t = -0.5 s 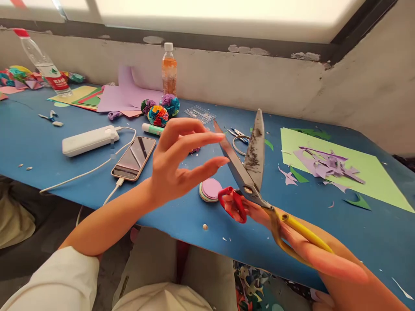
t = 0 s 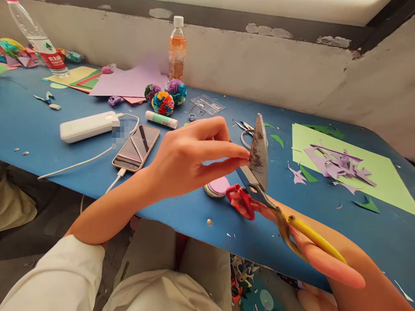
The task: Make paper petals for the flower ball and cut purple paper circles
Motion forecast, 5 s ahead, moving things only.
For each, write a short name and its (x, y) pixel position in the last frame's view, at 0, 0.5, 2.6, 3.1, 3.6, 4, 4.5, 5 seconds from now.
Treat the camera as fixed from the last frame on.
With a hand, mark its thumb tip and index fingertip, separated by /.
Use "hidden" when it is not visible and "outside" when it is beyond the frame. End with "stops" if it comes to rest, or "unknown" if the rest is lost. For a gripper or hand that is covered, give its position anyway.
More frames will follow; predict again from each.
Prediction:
large scissors with red and yellow handles: hidden (259, 180) (265, 200) stops
thin roll of white tape: (250, 139) (250, 139) (250, 139) (250, 139) (259, 141) (257, 145) (261, 165) (254, 194)
left hand: (251, 160)/(252, 159) (208, 82)/(212, 93) unknown

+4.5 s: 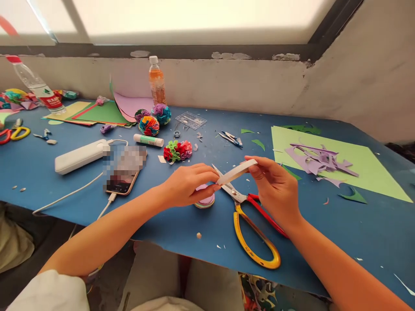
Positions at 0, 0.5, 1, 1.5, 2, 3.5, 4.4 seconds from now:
large scissors with red and yellow handles: (240, 199) (240, 199) (240, 199) (240, 199) (240, 199) (295, 222) (314, 237)
thin roll of white tape: (236, 172) (234, 201) (230, 213) (221, 203) (213, 209) (215, 176) (210, 176)
left hand: (218, 186)/(220, 185) (221, 191)/(228, 190) (216, 166)/(216, 173) (227, 204)/(230, 189) (232, 188)/(228, 195) (214, 203)/(220, 145) (214, 207)/(220, 141)
right hand: (248, 165)/(241, 159) (235, 178)/(221, 179) (231, 187)/(216, 189) (228, 184)/(227, 185) (228, 190)/(227, 187) (309, 242)/(331, 213) (319, 257)/(343, 234)

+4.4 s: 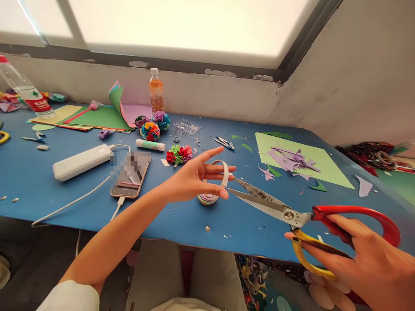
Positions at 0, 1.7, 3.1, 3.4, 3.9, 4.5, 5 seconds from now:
large scissors with red and yellow handles: (297, 219) hidden hidden (288, 218) (258, 163) (238, 176) (235, 176)
thin roll of white tape: (219, 175) (226, 170) (226, 170) (220, 166) (192, 175) stops
small piece of white tape: hidden hidden hidden (242, 176) (220, 145) (203, 161) (190, 149)
left hand: (231, 199)/(225, 146) (232, 188)/(228, 159) (230, 185)/(227, 156) (226, 177)/(225, 159) (199, 163)/(197, 156) (202, 158)/(202, 161) (195, 145)/(193, 148)

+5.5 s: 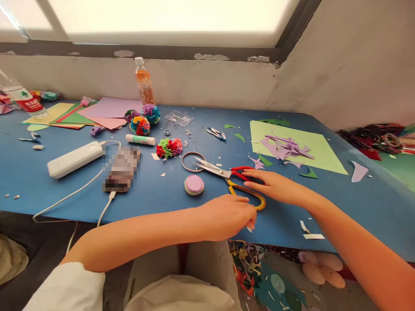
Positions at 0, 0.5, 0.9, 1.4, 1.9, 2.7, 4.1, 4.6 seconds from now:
large scissors with red and yellow handles: (227, 175) (232, 178) (238, 180) (241, 184) stops
small piece of white tape: (250, 229) (261, 232) (261, 240) (271, 240) (222, 172) (218, 177) (216, 181) (218, 171)
left hand: (242, 217)/(245, 223) (258, 222)/(258, 226) (259, 231)/(260, 237) (267, 228)/(265, 233) (226, 162)/(219, 166) (220, 182)/(219, 175) (221, 186)/(215, 180) (216, 174)/(218, 171)
right hand: (242, 183)/(236, 175) (245, 169)/(238, 170) (245, 168)/(244, 172) (254, 187)/(255, 187) (224, 174)/(221, 173) (219, 173)/(219, 179) (218, 178)/(216, 181) (219, 172)/(220, 177)

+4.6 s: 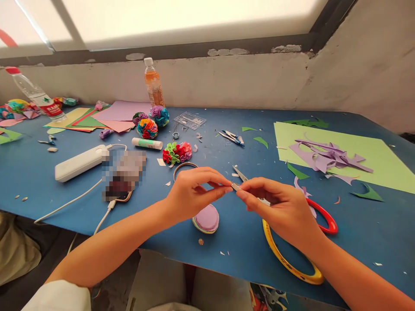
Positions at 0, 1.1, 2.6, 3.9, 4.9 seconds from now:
small piece of white tape: (235, 187) (227, 194) (229, 189) (231, 191) (233, 188)
left hand: (232, 192)/(235, 187) (222, 193)/(227, 199) (229, 192)/(231, 190) (235, 196)/(227, 195) (229, 193)/(227, 194)
right hand: (236, 190)/(236, 194) (229, 196)/(227, 201) (232, 192)/(227, 191) (232, 196)/(232, 189) (239, 190)/(240, 193)

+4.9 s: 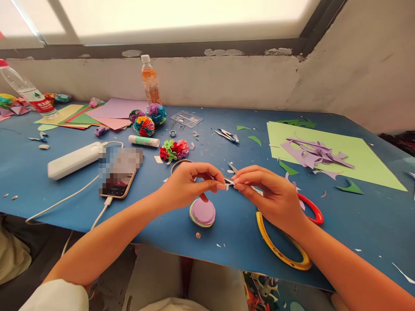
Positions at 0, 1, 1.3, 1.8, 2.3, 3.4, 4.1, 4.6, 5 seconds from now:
small piece of white tape: (230, 181) (233, 178) (231, 179) (232, 179) (232, 179) (233, 192) (239, 197) (241, 204) (240, 205)
left hand: (226, 186)/(223, 187) (231, 178)/(222, 174) (233, 180)/(224, 178) (229, 179)/(227, 178) (226, 181)/(225, 180) (227, 193)/(232, 194) (228, 202)/(231, 203) (233, 202)/(240, 200) (232, 209)/(240, 207)
right hand: (235, 183)/(236, 186) (240, 179)/(241, 182) (240, 180)/(239, 184) (241, 182)/(239, 185) (240, 184)/(238, 186) (242, 194)/(239, 197) (244, 194)/(239, 196) (253, 198)/(242, 200) (247, 197)/(240, 203)

